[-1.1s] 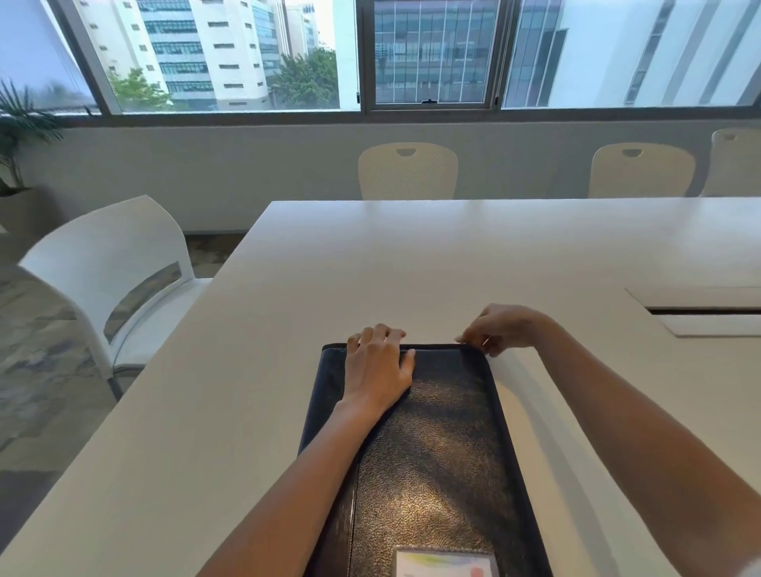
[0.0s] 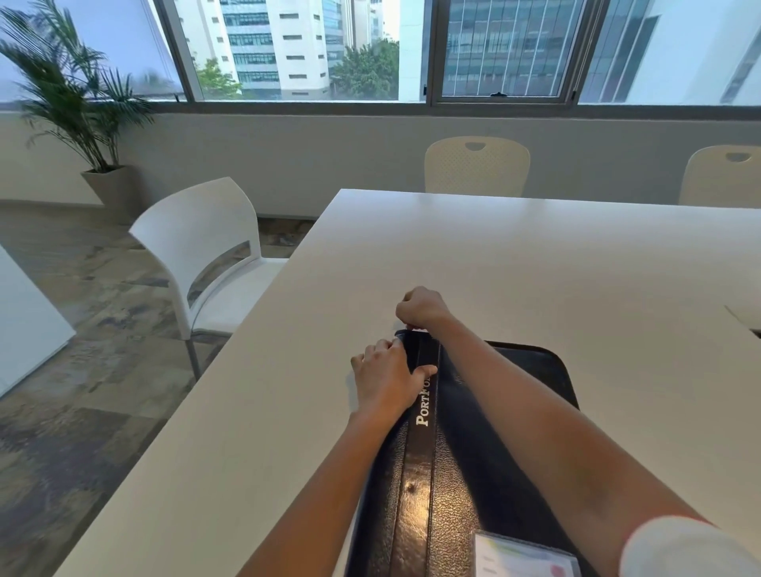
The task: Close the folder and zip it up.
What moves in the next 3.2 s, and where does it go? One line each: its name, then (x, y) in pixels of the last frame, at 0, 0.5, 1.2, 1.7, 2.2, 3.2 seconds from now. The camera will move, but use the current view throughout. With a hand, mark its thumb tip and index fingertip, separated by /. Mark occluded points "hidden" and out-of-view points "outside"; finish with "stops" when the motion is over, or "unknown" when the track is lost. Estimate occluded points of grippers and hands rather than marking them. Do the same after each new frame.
black leather zip portfolio folder: (476, 462) (481, 466) (484, 490) (452, 474) (319, 441) (293, 444)
left hand: (432, 360)/(402, 345) (422, 376)/(387, 368) (409, 436)/(373, 430) (369, 431)/(342, 421) (252, 409)/(229, 400) (229, 415)/(209, 402)
right hand: (408, 313)/(403, 322) (481, 350)/(478, 342) (564, 467)/(588, 487) (542, 456)/(555, 460) (404, 422)/(418, 426) (374, 426)/(395, 442)

